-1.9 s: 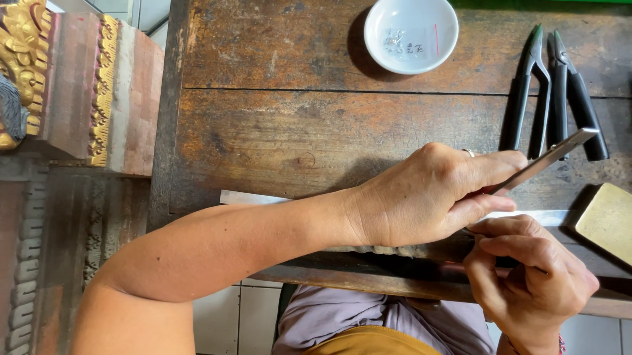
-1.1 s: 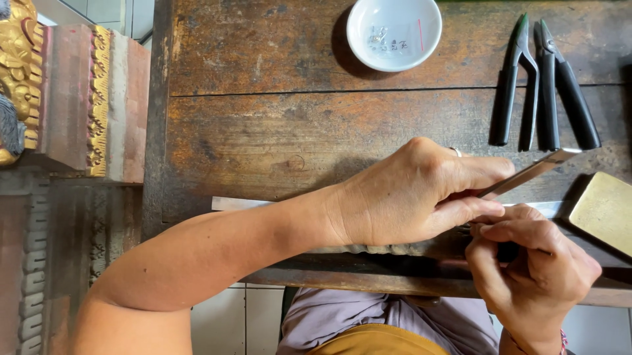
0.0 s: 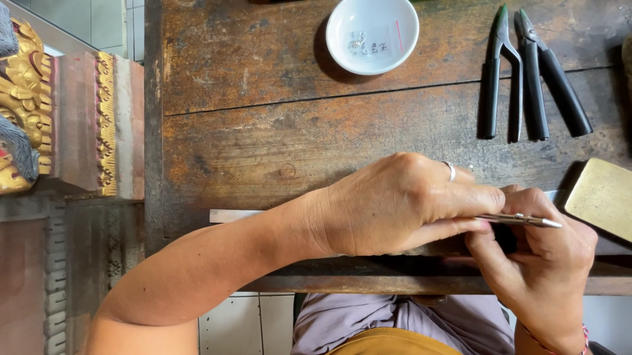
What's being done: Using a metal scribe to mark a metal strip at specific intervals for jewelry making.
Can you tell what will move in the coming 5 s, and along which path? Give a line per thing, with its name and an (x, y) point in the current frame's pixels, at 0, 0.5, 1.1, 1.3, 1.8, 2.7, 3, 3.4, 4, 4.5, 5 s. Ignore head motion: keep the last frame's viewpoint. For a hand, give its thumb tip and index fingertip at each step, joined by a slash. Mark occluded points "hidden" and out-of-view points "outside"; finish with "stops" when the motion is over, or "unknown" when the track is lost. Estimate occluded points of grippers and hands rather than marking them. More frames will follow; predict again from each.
flat metal dividers: (509, 219) (499, 213) (469, 147) (464, 143) (463, 142) (460, 141) (457, 140) (458, 143) stops
thin metal scribe: hidden hidden (455, 224) (451, 220) (454, 225) (505, 280) (465, 223) (460, 239) (498, 212) (521, 207) (524, 236)
left hand: (484, 228)/(495, 215) (486, 230)/(479, 220) (475, 193)/(441, 189) (475, 188)/(444, 185) (476, 188)/(456, 185) (473, 186)/(452, 183) stops
right hand: (477, 217)/(496, 220) (481, 221)/(492, 226) (470, 234)/(484, 247) (468, 229)/(473, 240) (464, 237)/(479, 248) (486, 258)/(474, 255) (466, 245)/(448, 225) (448, 261)/(445, 247) (472, 227)/(477, 225) (520, 228)/(515, 219) (508, 226)/(500, 226)

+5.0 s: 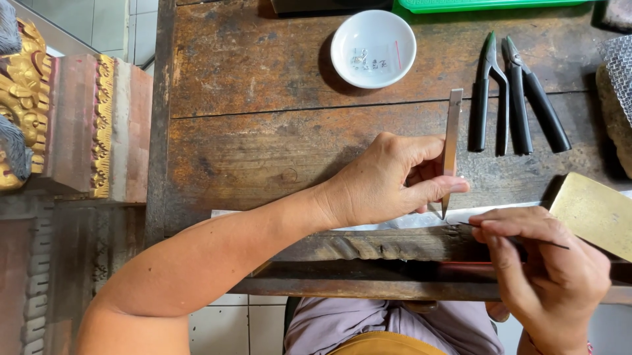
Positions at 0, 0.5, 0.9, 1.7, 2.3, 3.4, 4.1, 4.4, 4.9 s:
flat metal dividers: (450, 150) (452, 148) (446, 140) (458, 154) (460, 156) (480, 153) (479, 149) (486, 154) (485, 156)
thin metal scribe: (512, 236) (496, 235) (463, 223) (461, 222) (460, 223) (459, 224) (451, 222) stops
left hand: (466, 189)/(444, 187) (467, 189)/(443, 186) (463, 175)/(444, 176) (473, 192)/(454, 195) (472, 196)/(457, 195) (478, 195)/(460, 183) (476, 194)/(456, 183) (476, 195)/(469, 180) (476, 196)/(467, 184)
right hand: (497, 227)/(490, 227) (481, 223)/(471, 229) (481, 223)/(487, 235) (478, 225)/(484, 238) (478, 225)/(485, 240) (478, 224)/(483, 238) (469, 222)/(468, 236) (468, 223)/(469, 237) (467, 226)/(472, 240)

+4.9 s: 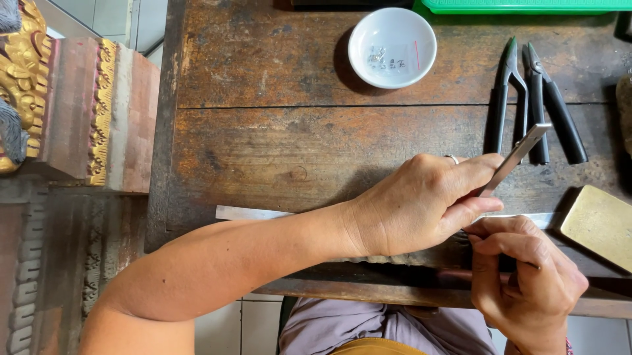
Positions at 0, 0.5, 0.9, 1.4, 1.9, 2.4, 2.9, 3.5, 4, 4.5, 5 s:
flat metal dividers: (510, 164) (506, 165) (507, 174) (514, 186) (514, 209) (531, 241) (531, 234) (519, 212) (493, 171) (487, 174) (488, 170)
thin metal scribe: (466, 233) (466, 234) (471, 235) hidden hidden hidden hidden hidden (473, 236) (478, 239) (506, 255)
left hand: (497, 205)/(488, 192) (494, 207)/(485, 192) (494, 211)/(511, 181) (499, 217)/(493, 205) (498, 228)/(500, 219) (501, 240)/(503, 231) (504, 238)/(510, 230) (507, 233)/(498, 219) (504, 211)/(477, 207) stops
right hand: (482, 234)/(488, 248) (493, 240)/(489, 254) (488, 236)/(492, 252) (493, 236)/(497, 247) (492, 224)/(503, 225) (495, 232)/(501, 225) (496, 231)/(505, 230) (503, 240)/(513, 251) (484, 250)/(490, 256) (490, 254)/(495, 265) (459, 278)/(464, 281)

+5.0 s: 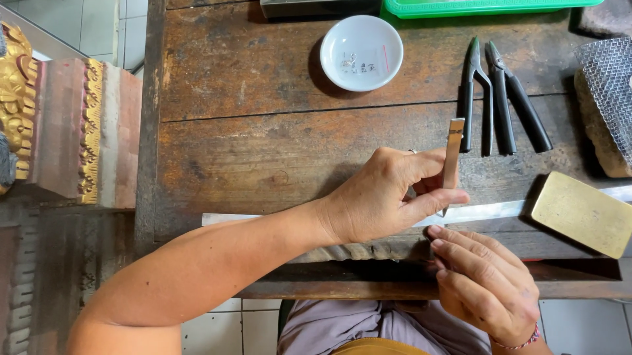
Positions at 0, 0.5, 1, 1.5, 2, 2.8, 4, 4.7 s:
flat metal dividers: (451, 163) (453, 166) (456, 169) (453, 165) (452, 164) (460, 181) stops
thin metal scribe: (478, 243) (506, 257) (471, 229) (460, 228) (458, 228) (462, 225) (455, 227) (456, 227)
left hand: (468, 200)/(444, 203) (467, 202)/(445, 200) (466, 206)/(447, 198) (467, 201)/(448, 199) (465, 198)/(445, 199) (468, 211)/(445, 207) stops
right hand: (436, 268)/(440, 271) (486, 237)/(490, 249) (483, 229)/(485, 246) (471, 230)/(472, 246) (469, 229)/(471, 246) (474, 227)/(478, 244) (467, 234)/(473, 251) (468, 234)/(471, 249)

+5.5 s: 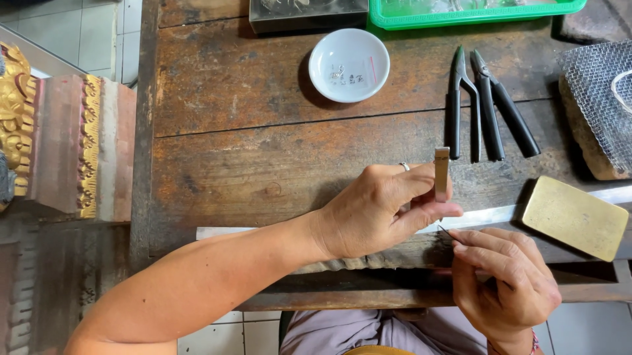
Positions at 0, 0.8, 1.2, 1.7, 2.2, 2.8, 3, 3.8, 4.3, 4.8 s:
flat metal dividers: (441, 179) (447, 182) (454, 173) (447, 162) (448, 158) (454, 163) (457, 165) (462, 173) (490, 244) (486, 237)
thin metal scribe: (448, 234) (445, 232) (466, 234) (439, 229) (438, 228) (438, 228) (439, 229) (448, 230) hidden hidden
left hand: (457, 215)/(439, 207) (457, 216)/(437, 210) (457, 210)/(438, 204) (457, 200)/(434, 192) (455, 198)/(432, 191) (457, 202)/(432, 197) (457, 203)/(436, 199) (459, 207)/(446, 203) (462, 238)/(469, 230) (465, 239)/(476, 226)
right hand: (459, 241)/(465, 255) (459, 241)/(465, 255) (479, 243)/(495, 256) (458, 234)/(460, 246) (452, 229)/(456, 244) (452, 234)/(457, 245) (453, 235)/(459, 245) (461, 234)/(467, 243) (476, 227)/(483, 220) (467, 226)/(478, 220)

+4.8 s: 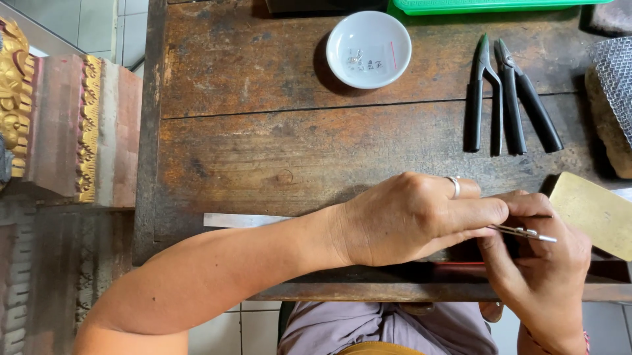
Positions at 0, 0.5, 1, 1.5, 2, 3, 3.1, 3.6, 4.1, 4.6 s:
flat metal dividers: (512, 231) (508, 221) (502, 210) (482, 189) (476, 183) (466, 169) stops
thin metal scribe: hidden hidden hidden (482, 224) (477, 223) (490, 228) (491, 229) (493, 221) (512, 234) (533, 250)
left hand: (489, 233)/(500, 220) (488, 228)/(503, 214) (490, 226)/(495, 213) (491, 214)/(465, 212) (493, 212)/(469, 211) (482, 205)/(462, 198) (482, 205)/(462, 198) (483, 204)/(464, 197) (481, 204)/(461, 197) (481, 204)/(459, 200)
right hand: (485, 221)/(497, 215) (489, 223)/(500, 211) (487, 229)/(495, 229) (499, 229)/(506, 240) (491, 230)/(497, 239) (501, 247)/(516, 260) (500, 237)/(519, 254) (501, 226)/(514, 241) (505, 235)/(503, 243) (510, 237)/(516, 244)

